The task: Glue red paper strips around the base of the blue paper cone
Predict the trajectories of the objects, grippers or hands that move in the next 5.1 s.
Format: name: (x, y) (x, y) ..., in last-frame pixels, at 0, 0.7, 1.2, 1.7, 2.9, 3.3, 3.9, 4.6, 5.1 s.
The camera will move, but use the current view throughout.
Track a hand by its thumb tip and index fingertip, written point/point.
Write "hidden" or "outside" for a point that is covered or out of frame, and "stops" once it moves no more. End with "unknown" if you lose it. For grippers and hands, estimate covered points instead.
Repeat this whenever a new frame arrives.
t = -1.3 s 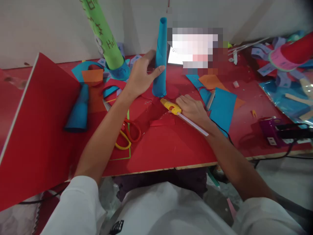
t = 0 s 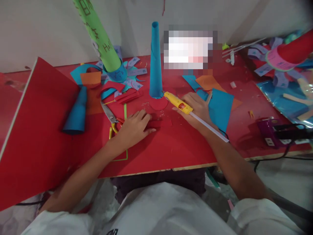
yellow hot glue gun: (179, 104) (181, 102) (185, 99) (187, 97) (184, 100) stops
red paper strip: (160, 123) (165, 119) (161, 102) (165, 100) (163, 106) (163, 108) (163, 111) stops
left hand: (154, 128)/(150, 121) (149, 129)/(163, 133) (152, 98)/(154, 99) (155, 103)/(158, 104) (160, 113)/(160, 115) (165, 118)/(161, 106) (164, 117)/(163, 105) stops
right hand: (175, 105)/(181, 107) (178, 104)/(180, 106) (179, 103)/(185, 103) (182, 101)/(187, 102) (180, 104)/(184, 104) stops

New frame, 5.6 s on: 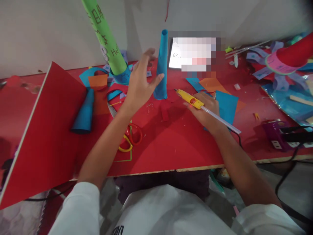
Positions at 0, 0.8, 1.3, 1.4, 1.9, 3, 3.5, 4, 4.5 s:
tall blue paper cone: (162, 67) (162, 52) (167, 58) (168, 62) (163, 71) stops
yellow hot glue gun: (191, 100) (204, 92) (203, 92) (203, 93) (202, 94) (176, 112) (175, 112) (178, 111) (179, 111)
red paper strip: (165, 114) (180, 97) stops
left hand: (164, 75)/(162, 56) (175, 57)/(166, 50) (179, 62)/(168, 62) (181, 62)/(168, 62) (165, 61)/(150, 46) (150, 111)/(156, 106) (150, 114)/(155, 110) (148, 111)/(152, 108) (137, 103)/(139, 103)
right hand: (185, 104)/(190, 104) (195, 96)/(197, 97) (194, 96)/(195, 97) (193, 96)/(196, 96) (193, 97)/(195, 98) (176, 111)/(182, 115) (179, 110)/(182, 115) (183, 110)/(186, 115) unknown

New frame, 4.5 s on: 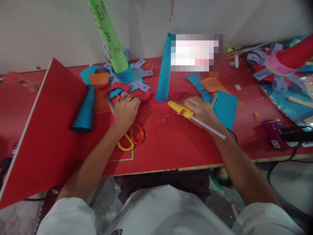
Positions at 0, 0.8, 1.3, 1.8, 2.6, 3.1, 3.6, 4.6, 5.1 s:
yellow hot glue gun: (180, 110) (181, 110) (181, 110) (182, 110) (185, 106) (190, 103) (190, 103) (189, 103) (180, 108)
red paper strip: (139, 95) (137, 97) (141, 101) (139, 100) (143, 103) (162, 105) (169, 111) (167, 113) (168, 115)
left hand: (139, 101)/(140, 101) (134, 101)/(135, 90) (141, 105)/(143, 100) (137, 101)/(141, 94) (137, 102)/(145, 100) (152, 100)/(159, 101) (165, 116)/(168, 118) (163, 113)/(166, 114) (165, 114)/(166, 115)

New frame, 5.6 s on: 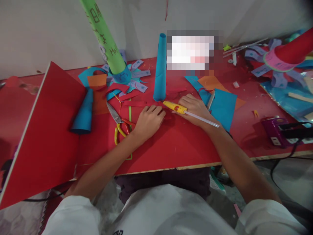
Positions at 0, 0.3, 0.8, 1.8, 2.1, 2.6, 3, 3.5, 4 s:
left hand: (163, 117)/(162, 115) (162, 119)/(163, 116) (163, 119)/(163, 115) (166, 123)/(162, 116) stops

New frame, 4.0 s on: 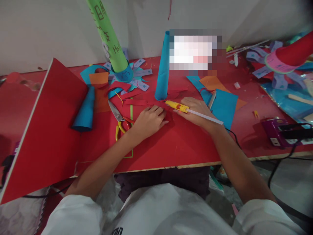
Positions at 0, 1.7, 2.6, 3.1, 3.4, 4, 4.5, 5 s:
tall blue paper cone: (164, 67) (167, 67) (147, 35) (160, 60) (164, 69) stops
yellow hot glue gun: (178, 106) (207, 89) (204, 89) (208, 87) (208, 88) (197, 97) (175, 110) (175, 110)
red paper strip: (168, 116) (176, 108) (169, 77) (177, 88) (179, 92) stops
left hand: (167, 121)/(164, 114) (174, 67)/(168, 56) (159, 45)/(146, 42) unknown
right hand: (175, 110)/(182, 110) (196, 94)/(196, 90) (193, 93)/(195, 92) (197, 92)/(198, 90) (197, 93)/(197, 88) (188, 102)/(190, 101) (171, 115)/(180, 113) (172, 113)/(180, 113)

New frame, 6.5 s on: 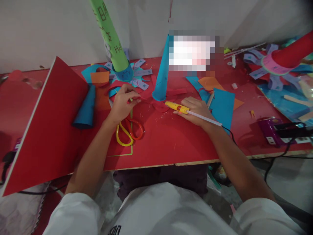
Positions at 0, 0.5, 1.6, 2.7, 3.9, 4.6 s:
red paper strip: (142, 99) (146, 96) (166, 110) (166, 114) stops
left hand: (140, 99)/(140, 98) (139, 95)/(140, 95) (162, 110)/(162, 114) (163, 115)/(162, 116) stops

